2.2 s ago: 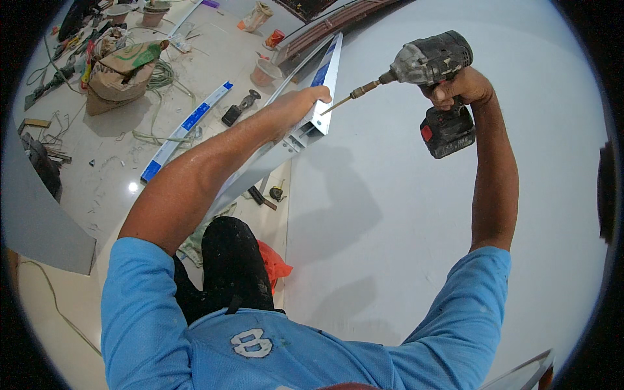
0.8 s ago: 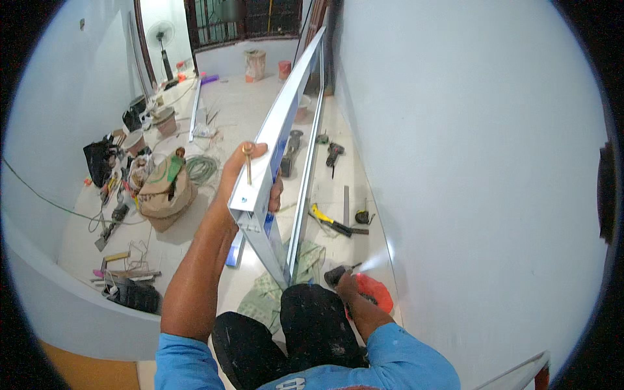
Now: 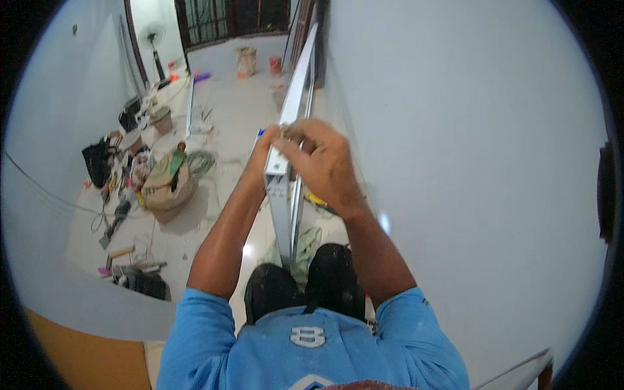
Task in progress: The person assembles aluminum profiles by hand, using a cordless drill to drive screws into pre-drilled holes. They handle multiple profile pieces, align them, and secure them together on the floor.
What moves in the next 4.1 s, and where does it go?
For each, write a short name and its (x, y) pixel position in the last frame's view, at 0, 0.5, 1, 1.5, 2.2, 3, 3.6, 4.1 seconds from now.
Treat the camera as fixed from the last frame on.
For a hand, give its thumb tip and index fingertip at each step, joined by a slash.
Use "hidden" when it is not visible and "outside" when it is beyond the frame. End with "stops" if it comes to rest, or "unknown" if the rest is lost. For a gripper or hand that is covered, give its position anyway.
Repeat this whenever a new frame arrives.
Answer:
white aluminum frame with blue film: (290, 117) (289, 123) (294, 130) (250, 190) (252, 186) (253, 183) (244, 194) (239, 179)
black cordless impact driver: hidden hidden hidden (347, 260) (347, 260) (339, 255) (335, 232) (333, 228)
long brass-colored screw: (282, 136) (291, 134) (351, 100) hidden hidden hidden hidden hidden
left hand: (277, 126)/(296, 136) (281, 123)/(300, 135) (292, 122)/(298, 138) (258, 99)/(277, 126) (253, 120)/(269, 134) (256, 127)/(274, 143) (243, 126)/(262, 142) (247, 125)/(261, 145)
right hand: (281, 145)/(289, 139) (287, 138)/(285, 134) (346, 98)/(340, 89) (357, 337)/(361, 335) (376, 283)/(378, 282) (334, 264)/(337, 265) (331, 248)/(336, 247) (372, 307)/(373, 295)

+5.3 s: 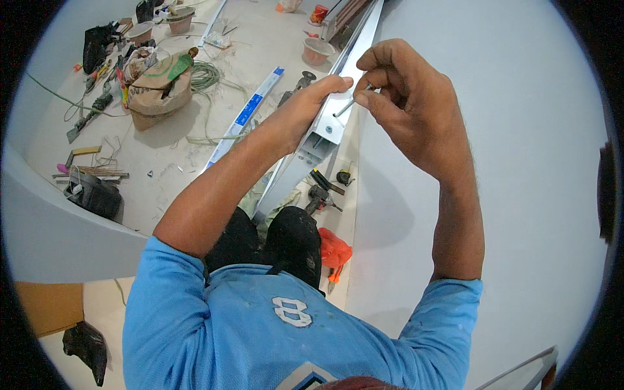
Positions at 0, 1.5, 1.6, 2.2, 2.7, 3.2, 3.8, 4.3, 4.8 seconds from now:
white aluminum frame with blue film: (341, 97) (344, 105) (342, 103) (342, 100) (330, 92) (284, 135) (321, 118) (301, 128) (283, 138)
teal cordless drill: hidden hidden hidden hidden hidden hidden hidden (310, 317) (353, 308)
silver screw: (347, 106) (338, 111) (334, 112) (340, 111) (321, 108) stops
left hand: (344, 76)/(353, 100) (353, 84)/(360, 99) (350, 87)/(360, 99) (346, 84)/(358, 97) (344, 72)/(343, 88) (329, 65)/(330, 95) (344, 79)/(343, 107) unknown
right hand: (367, 90)/(368, 65) (349, 105)/(348, 98) (344, 108)/(343, 102) (356, 114)/(348, 105) (366, 222)/(364, 220) (310, 309)/(321, 305) (319, 313)/(329, 316) (298, 323)/(308, 320) (343, 315)/(345, 311)

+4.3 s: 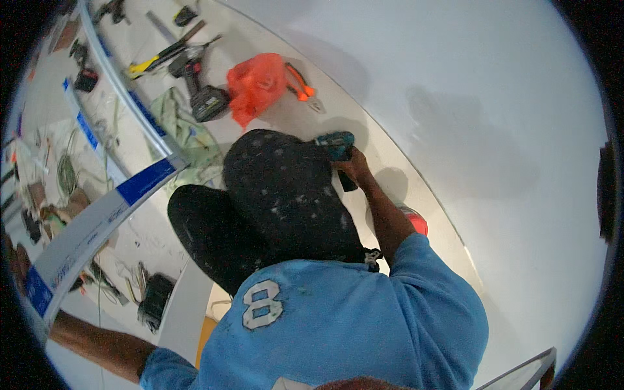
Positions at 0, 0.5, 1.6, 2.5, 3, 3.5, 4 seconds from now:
white aluminum frame with blue film: (39, 282) (52, 280) (22, 205) hidden hidden hidden hidden
teal cordless drill: (336, 148) (347, 132) hidden hidden hidden hidden hidden
right hand: (333, 164)/(342, 148) (345, 150)/(348, 134) unknown

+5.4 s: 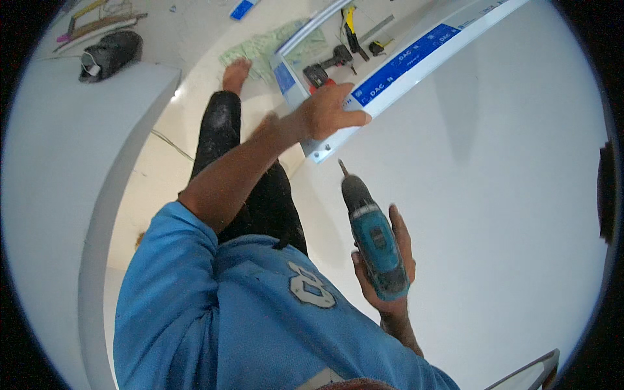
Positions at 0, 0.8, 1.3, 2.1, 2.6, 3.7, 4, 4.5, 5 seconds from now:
white aluminum frame with blue film: (380, 90) (349, 125) (331, 112) (348, 123) (302, 107) (268, 104) (278, 110) (274, 109) (294, 115)
teal cordless drill: (375, 244) (270, 103) stops
red plastic bag: (324, 95) (324, 95) (324, 95) (324, 95) (324, 95) (321, 91) (317, 95) (311, 98) (310, 101)
left hand: (367, 122)/(359, 102) (376, 122)/(360, 99) (355, 105)/(342, 94) (364, 119)/(359, 109) (361, 90)/(351, 79) (332, 54)/(325, 71) (353, 66)/(336, 77) (352, 68)/(331, 73) (355, 84)/(338, 81)
right hand: (353, 254)/(395, 209) (268, 113)/(282, 99) (321, 113)/(329, 107) (330, 223)/(342, 214) (292, 120)/(294, 121) (320, 84)/(319, 83) (317, 87)/(316, 86) (316, 89)/(315, 87) (316, 103)/(316, 100)

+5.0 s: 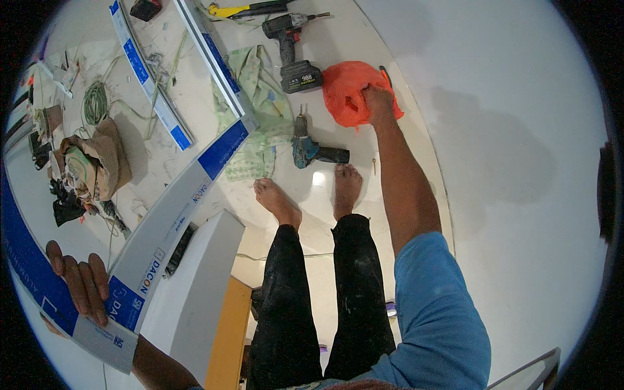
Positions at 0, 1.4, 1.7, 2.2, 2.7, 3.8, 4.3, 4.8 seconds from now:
white aluminum frame with blue film: (122, 297) (53, 218) (43, 202) (34, 197) (35, 203) (37, 209) (37, 211) (79, 246)
silver screw: hidden (124, 362) (110, 345) (110, 334) (111, 340) (113, 335) (112, 338) (117, 331)
red plastic bag: (357, 92) (353, 110) stops
left hand: (42, 276)/(58, 268) (60, 262)/(86, 212) (52, 256)/(81, 196) (50, 262)/(75, 187) (49, 267)/(76, 191) (50, 275)/(75, 195) (50, 274)/(75, 201) (56, 265)/(86, 210)
right hand: (362, 87)/(357, 84) (141, 384)/(123, 384) (123, 363)/(106, 364) (129, 350)/(102, 339) (126, 356)/(103, 348) (124, 346)/(110, 345) (125, 348)/(109, 348) (135, 302)/(149, 306)

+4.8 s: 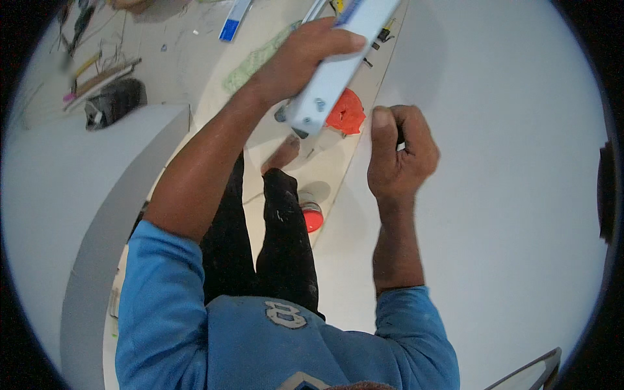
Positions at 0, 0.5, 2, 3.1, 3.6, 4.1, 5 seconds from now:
white aluminum frame with blue film: (346, 54) (326, 96) (371, 16) stops
teal cordless drill: (289, 121) (289, 114) (427, 248) (394, 235) (369, 223) (368, 196) (372, 201)
left hand: (358, 43)/(350, 49) (358, 42)/(360, 52) (363, 51)/(359, 42) stops
right hand: (358, 112)/(367, 121) (291, 125)/(300, 117) (384, 282)/(420, 219) (386, 252)/(405, 153) (395, 240)/(395, 131) (391, 230)/(390, 116) (399, 221)/(382, 116)

